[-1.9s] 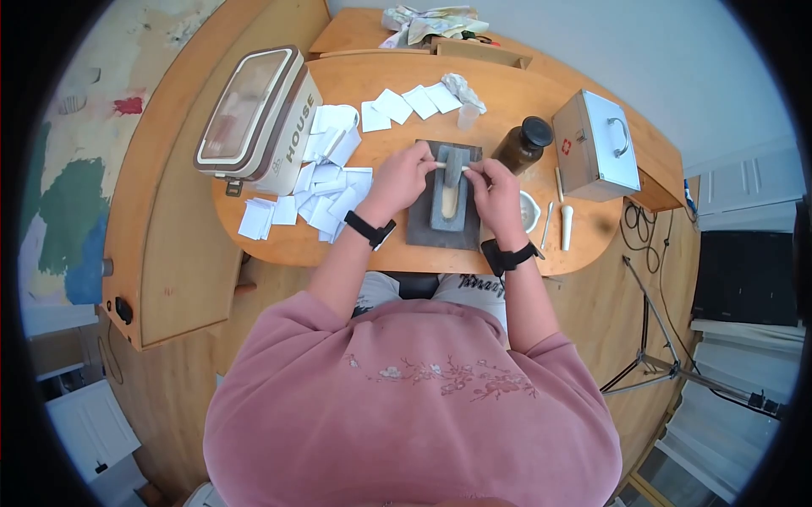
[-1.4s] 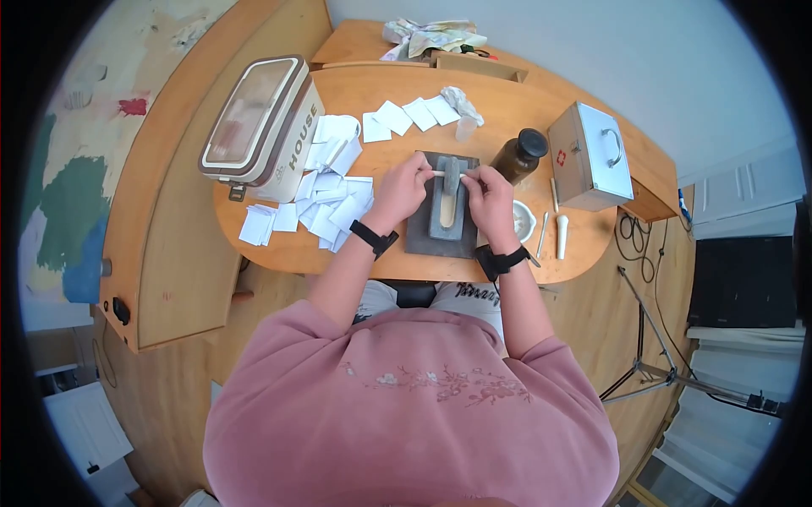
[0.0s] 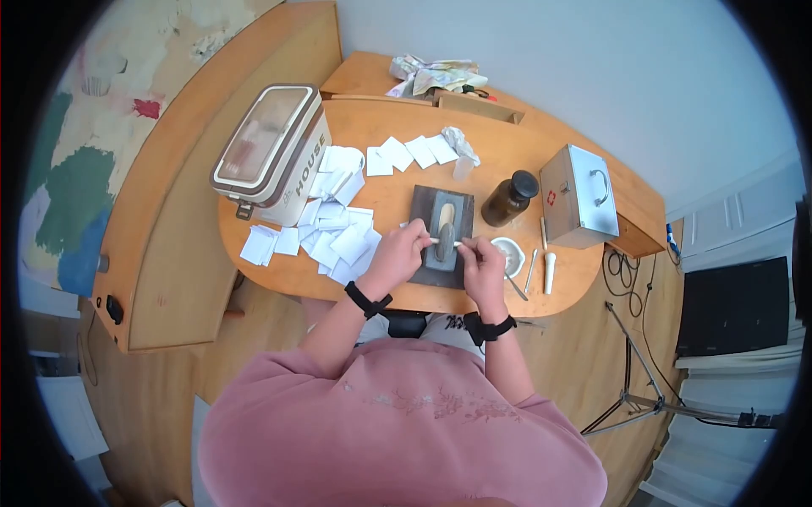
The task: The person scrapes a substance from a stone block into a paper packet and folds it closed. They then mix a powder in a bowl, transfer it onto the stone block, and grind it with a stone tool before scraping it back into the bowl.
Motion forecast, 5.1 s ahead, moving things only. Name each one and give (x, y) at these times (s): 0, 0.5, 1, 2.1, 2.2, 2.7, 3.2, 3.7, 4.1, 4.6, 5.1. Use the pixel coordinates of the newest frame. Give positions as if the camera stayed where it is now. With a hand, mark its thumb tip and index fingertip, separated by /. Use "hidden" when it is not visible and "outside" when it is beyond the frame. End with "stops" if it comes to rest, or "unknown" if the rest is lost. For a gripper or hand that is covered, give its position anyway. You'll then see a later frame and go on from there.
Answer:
stone grinding wheel with wooden axle: (445, 242) (444, 240) (444, 232) (445, 239) (445, 240) (445, 241) (444, 240) (445, 239) (446, 217) stops
left hand: (427, 237)/(422, 237) (428, 234)/(422, 235) (431, 228)/(423, 228) (432, 231)/(429, 231) (430, 231)/(430, 232) (429, 234)/(424, 236) (428, 233)/(425, 234) (426, 232)/(423, 234) (431, 212)/(428, 214) (431, 215)/(429, 215) (429, 208)/(427, 209)
right hand: (462, 244)/(465, 242) (462, 241)/(465, 242) (464, 234)/(468, 234) (469, 240)/(474, 242) (470, 241)/(475, 243) (466, 243)/(469, 243) (466, 243)/(470, 245) (466, 241)/(471, 243) (467, 222)/(472, 224) (467, 224)/(472, 225) (466, 217)/(470, 219)

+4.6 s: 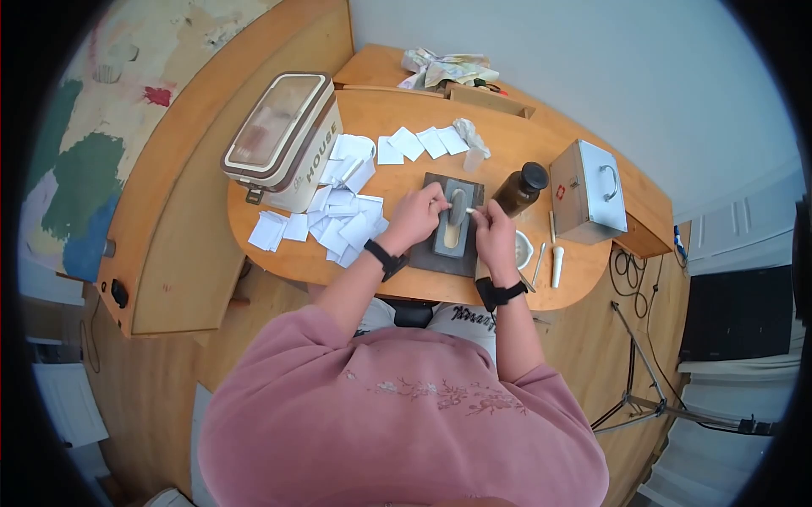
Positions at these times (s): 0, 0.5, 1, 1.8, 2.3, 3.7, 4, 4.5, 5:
right hand: (477, 214)/(482, 215) (476, 207)/(480, 209) (476, 207)/(481, 210) (475, 221)/(477, 224) (476, 212)/(477, 220) (476, 210)/(476, 222) (477, 197)/(477, 209) (479, 200)/(477, 212) (479, 206)/(478, 216)

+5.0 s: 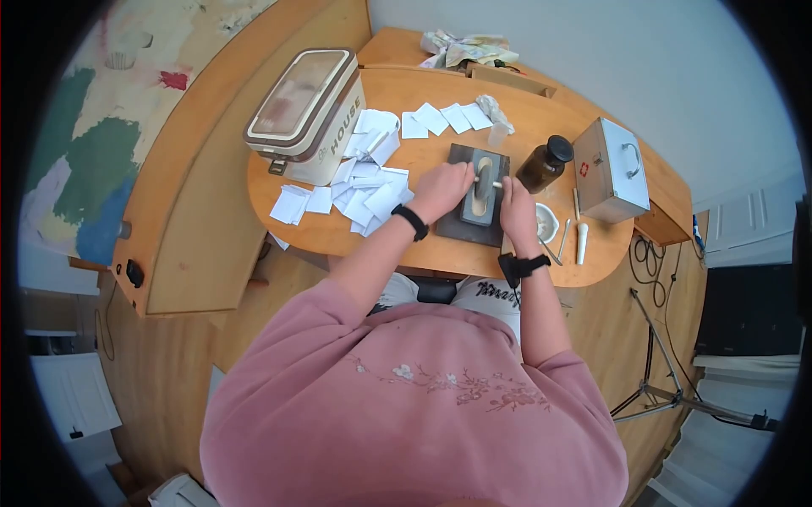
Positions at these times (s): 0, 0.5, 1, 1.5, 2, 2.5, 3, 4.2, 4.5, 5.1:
stone grinding wheel with wooden axle: (485, 181) (484, 183) (481, 186) (437, 152) (414, 170) (420, 172) stops
thin metal spatula: (563, 240) (563, 240) (563, 240) (563, 240) (563, 240) (563, 240) (563, 240) (565, 235) (562, 235) (534, 196)
left hand: (472, 169)/(461, 180) (476, 171)/(463, 179) (469, 173)/(458, 183) (419, 146)/(418, 169) (400, 166)/(406, 186) (405, 162)/(401, 180) (417, 159)/(404, 170) (430, 203)/(425, 183) (441, 220)/(439, 202) (442, 245)/(443, 235)
right hand: (505, 177)/(504, 188) (506, 180)/(504, 190) (505, 180)/(503, 192) (513, 216)/(509, 226) (523, 263)/(523, 272) (543, 242)/(548, 241) (550, 247)/(546, 244) (565, 245)/(568, 250) (566, 247)/(565, 252) (551, 218)/(553, 213)

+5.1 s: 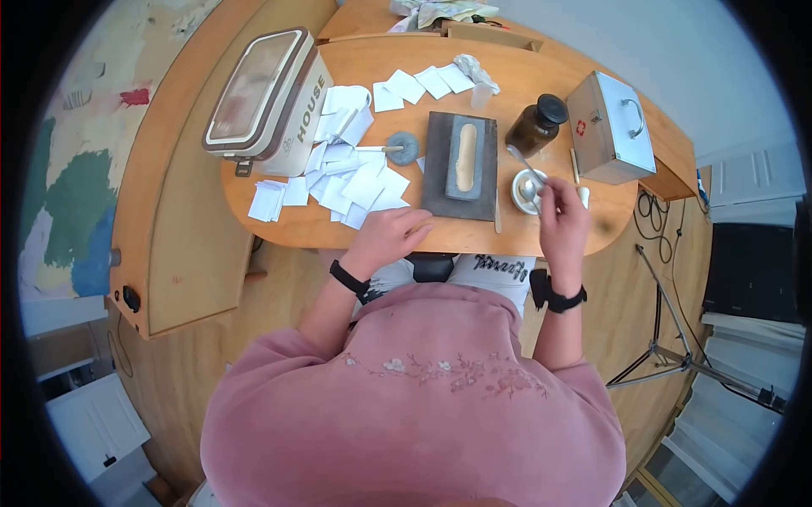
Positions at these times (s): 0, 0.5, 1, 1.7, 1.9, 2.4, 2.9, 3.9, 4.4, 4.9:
thin metal spatula: (527, 165) (466, 145) (463, 138) (467, 146) (472, 142) (471, 142) (474, 140) (475, 137) (470, 140) (467, 142)
right hand: (547, 189)/(549, 184) (476, 154)/(477, 147) (474, 158)/(469, 147) (478, 159)/(473, 150) (480, 159)/(473, 151) (488, 154)/(482, 146) (487, 152)/(483, 144) (490, 150)/(485, 145) (486, 163)/(477, 152) (481, 171)/(473, 156)

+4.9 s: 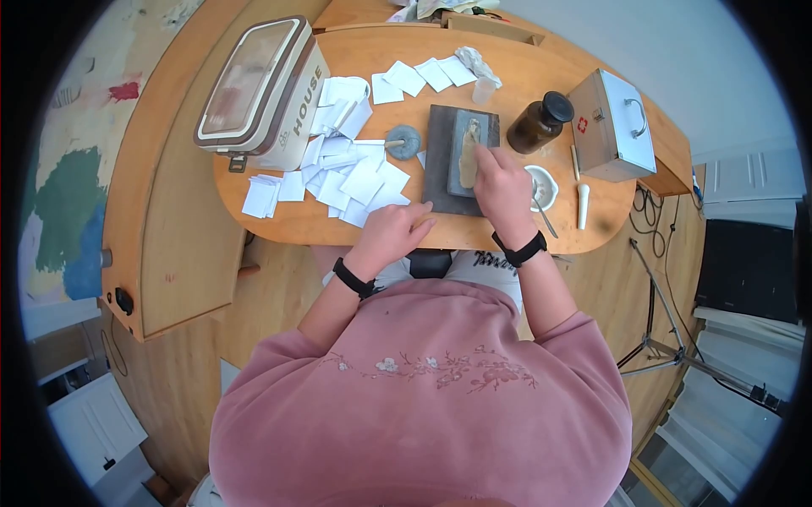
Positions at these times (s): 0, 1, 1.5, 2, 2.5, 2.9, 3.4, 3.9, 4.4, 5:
thin metal spatula: (475, 139) (474, 142) (475, 144) (473, 142) (476, 135) (473, 140) (478, 139) (480, 140) (479, 146) (466, 185)
right hand: (485, 168)/(478, 153) (484, 173)/(479, 158) (479, 170)/(472, 155) (473, 170)/(469, 156) (481, 157)/(478, 143) (487, 160)/(481, 148) (492, 156)/(486, 145) (492, 154)/(486, 143) (492, 172)/(485, 156) (486, 221)/(473, 197)

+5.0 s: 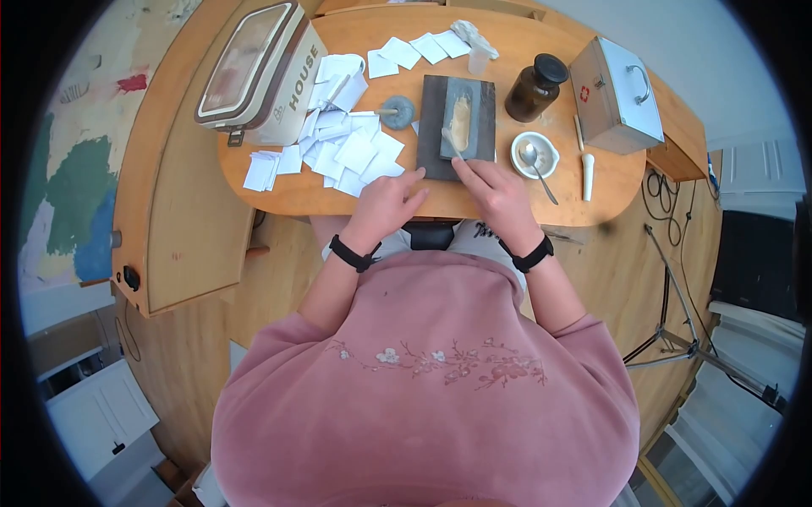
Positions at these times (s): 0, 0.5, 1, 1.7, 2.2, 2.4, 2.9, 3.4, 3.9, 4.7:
thin metal spatula: (454, 147) (473, 155) (478, 149) (476, 118) (472, 114) (466, 128) (468, 130) (467, 139) (466, 150) (471, 149)
right hand: (478, 184)/(462, 158) (483, 182)/(479, 164) (498, 170)/(490, 158) (483, 134)/(480, 126) (479, 130)/(475, 121) (477, 139)/(471, 132) (480, 146)/(475, 139) (480, 158)/(473, 147) (481, 168)/(474, 157) (481, 165)/(474, 154)

